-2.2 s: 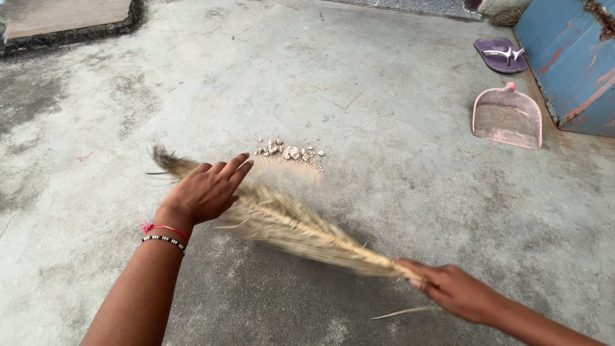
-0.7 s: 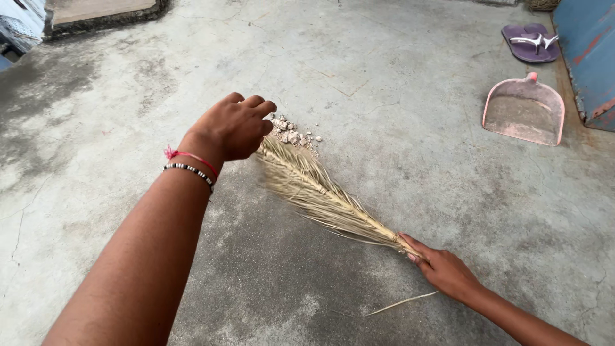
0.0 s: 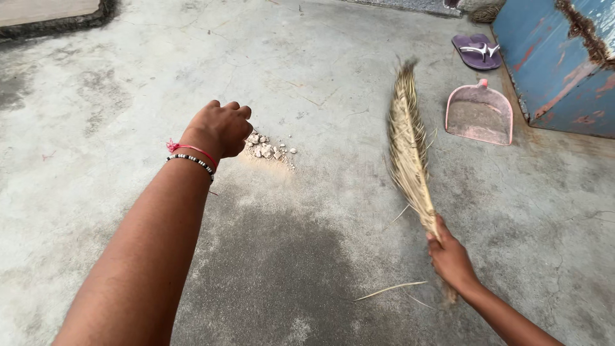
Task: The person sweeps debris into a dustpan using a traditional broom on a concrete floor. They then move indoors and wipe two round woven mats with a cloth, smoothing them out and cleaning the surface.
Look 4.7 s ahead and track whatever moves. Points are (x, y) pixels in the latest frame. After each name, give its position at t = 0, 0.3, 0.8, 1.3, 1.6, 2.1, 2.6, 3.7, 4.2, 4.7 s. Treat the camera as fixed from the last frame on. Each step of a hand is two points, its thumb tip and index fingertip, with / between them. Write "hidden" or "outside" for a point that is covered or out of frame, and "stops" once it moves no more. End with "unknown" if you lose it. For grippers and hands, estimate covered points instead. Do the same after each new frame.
dried palm leaf broom: (412, 173) (344, 171) (405, 121) (360, 94) (434, 100) (350, 62) (323, 101) (287, 134) (300, 182) (258, 122)
left hand: (239, 136)/(236, 140) (261, 138)/(263, 131) (272, 174)/(277, 152) (264, 174)/(265, 170) (234, 160)/(232, 151) (253, 172)/(249, 164) (245, 174)/(242, 167) (207, 162)/(196, 163) (211, 166)/(197, 172) (205, 178)/(191, 181)
right hand: (428, 237)/(434, 211) (370, 226)/(374, 203) (422, 160)/(428, 144) (398, 137)/(399, 122) (433, 129)/(440, 127) (367, 95)/(370, 82) (384, 124)/(380, 115) (381, 169)/(372, 157) (390, 183)/(378, 172) (338, 153)/(328, 138)

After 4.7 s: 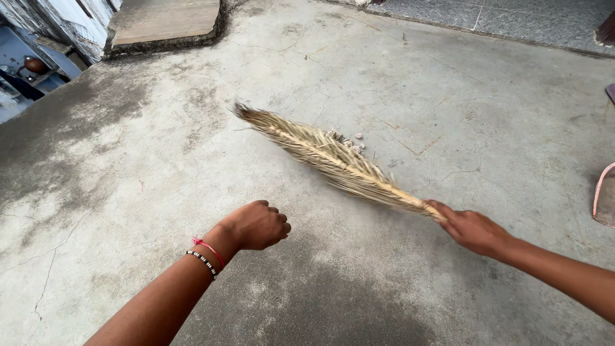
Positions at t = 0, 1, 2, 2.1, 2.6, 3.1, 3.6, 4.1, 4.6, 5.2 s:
dried palm leaf broom: (346, 168) (262, 151) (383, 197) (381, 174) (368, 187) (407, 224) (585, 204) outside outside outside
pink plastic dustpan: (607, 196) (607, 196) (607, 196) (607, 196) (607, 196) (607, 196) (607, 196) (607, 196) (607, 196) (532, 150)
left hand: (286, 234)/(271, 233) (234, 232)/(222, 237) (311, 232)/(297, 231) (314, 231)/(300, 228) (330, 225)/(317, 223) (389, 200)/(381, 198) (483, 151)/(477, 151) (579, 178)/(590, 167) (584, 218)/(578, 207) (509, 141)/(498, 156)
right hand: (437, 224)/(425, 202) (297, 187)/(294, 183) (487, 248)/(477, 229) (475, 215)/(468, 200) (471, 247)/(460, 227) (503, 296)/(491, 273) outside outside outside outside

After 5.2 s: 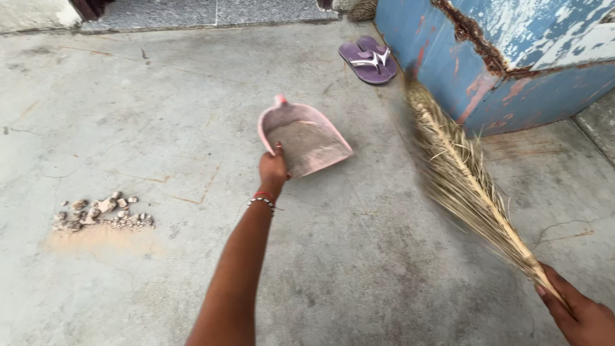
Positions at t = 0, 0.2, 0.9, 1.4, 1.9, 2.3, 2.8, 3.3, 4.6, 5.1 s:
dried palm leaf broom: (471, 183) (410, 185) (258, 160) (167, 201) (115, 238) (97, 222) (56, 269) (131, 187) (50, 253) (42, 299)
pink plastic dustpan: (303, 139) (207, 147) outside outside (4, 310) (4, 304) (22, 296) (8, 288) outside outside
left hand: (278, 141)/(282, 157) (185, 156)/(195, 171) (42, 306)/(66, 306) (32, 297)/(29, 298) outside outside outside outside outside outside
right hand: (546, 286)/(554, 263) (440, 277)/(446, 260) (285, 213)/(294, 195) (221, 260)/(234, 239) (165, 327)/(175, 293) (177, 262)/(180, 239) (162, 297)/(168, 272) (205, 238)/(218, 219) (165, 264)/(161, 248) (152, 343)/(153, 319)

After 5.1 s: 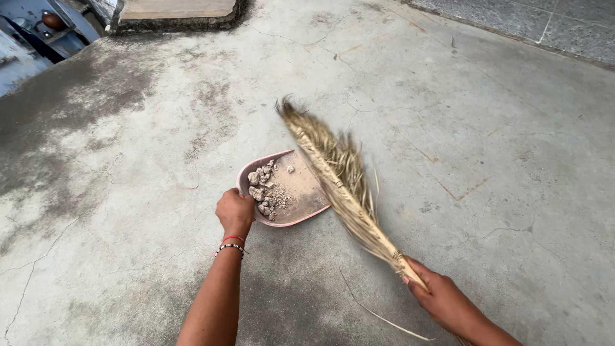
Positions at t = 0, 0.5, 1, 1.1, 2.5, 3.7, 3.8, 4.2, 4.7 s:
dried palm leaf broom: (348, 190) (385, 158) (343, 245) (353, 234) (344, 177) (199, 299) (193, 294) (281, 179) (319, 208)
pink plastic dustpan: (282, 189) (271, 183) (178, 166) (182, 171) (263, 184) (103, 217) (105, 223) (139, 229) (208, 209)
left hand: (244, 198)/(241, 197) (237, 209)/(229, 202) (164, 206)/(163, 202) (167, 212)/(165, 207) (233, 207)/(228, 201) (105, 268)/(98, 265) (103, 272)/(95, 269) (129, 272)/(126, 268) (185, 245)/(182, 239)
right hand: (406, 281)/(401, 262) (444, 234)/(441, 216) (469, 293)/(452, 272) (475, 279)/(459, 257) (450, 259)/(443, 241) (268, 335)/(261, 329) (260, 326)/(253, 319) (326, 237)/(324, 236) (414, 256)/(406, 243)

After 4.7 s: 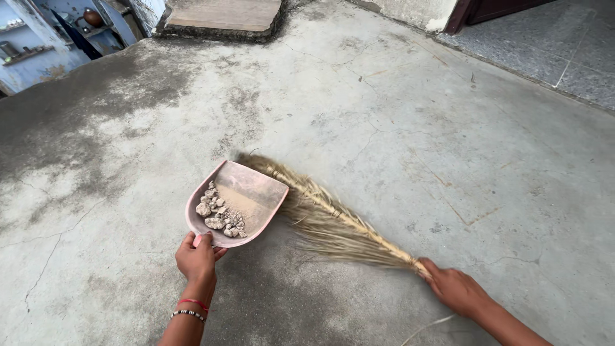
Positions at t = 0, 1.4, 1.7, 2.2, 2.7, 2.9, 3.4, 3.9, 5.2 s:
dried palm leaf broom: (336, 219) (423, 165) (425, 139) (392, 147) (357, 167) (393, 137) (395, 211) (426, 120) (351, 166)
pink plastic dustpan: (235, 204) (295, 175) (294, 178) (294, 176) (300, 176) (296, 166) (217, 223) (264, 193) (267, 194)
left hand: (210, 234)/(208, 228) (260, 176)/(257, 169) (262, 186)/(253, 181) (265, 183)/(255, 176) (276, 181)/(273, 180) (265, 184)/(265, 183) (184, 250)/(176, 246) (230, 212)/(225, 206) (235, 212)/(239, 220)
right hand: (425, 278)/(418, 264) (477, 223)/(475, 203) (476, 186)/(475, 167) (481, 195)/(467, 174) (441, 228)/(430, 205) (466, 205)/(462, 186) (507, 229)/(487, 211) (497, 169)/(489, 152) (440, 216)/(430, 200)

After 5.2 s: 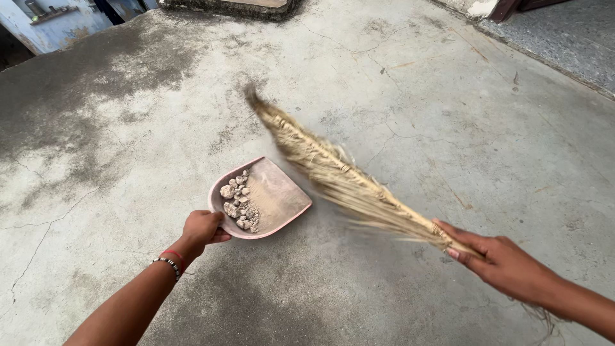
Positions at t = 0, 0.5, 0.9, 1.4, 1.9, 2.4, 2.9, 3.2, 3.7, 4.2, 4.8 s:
dried palm leaf broom: (351, 181) (305, 223) (404, 158) (317, 234) outside (603, 221) outside (496, 142) (424, 83) (463, 69) (354, 114)
pink plastic dustpan: (258, 198) (229, 216) (227, 213) (231, 221) (282, 184) (390, 172) (411, 161) (379, 135) (325, 114) (291, 114) (268, 127)
left hand: (222, 216)/(226, 225) (200, 232)/(202, 245) (188, 236)/(194, 244) (200, 238)/(204, 246) (246, 198)/(249, 206) (360, 183)/(361, 189) (383, 167)/(382, 174) (351, 142)/(352, 151) (295, 120)/(294, 129) (260, 125)/(265, 133) (239, 135)/(243, 142)
right hand: (448, 254)/(439, 230) (408, 289)/(391, 262) (489, 236)/(482, 213) (434, 317)/(418, 291) outside outside outside (579, 207)/(568, 182) (473, 136)/(467, 120) (544, 127)/(542, 112) (448, 142)/(428, 127)

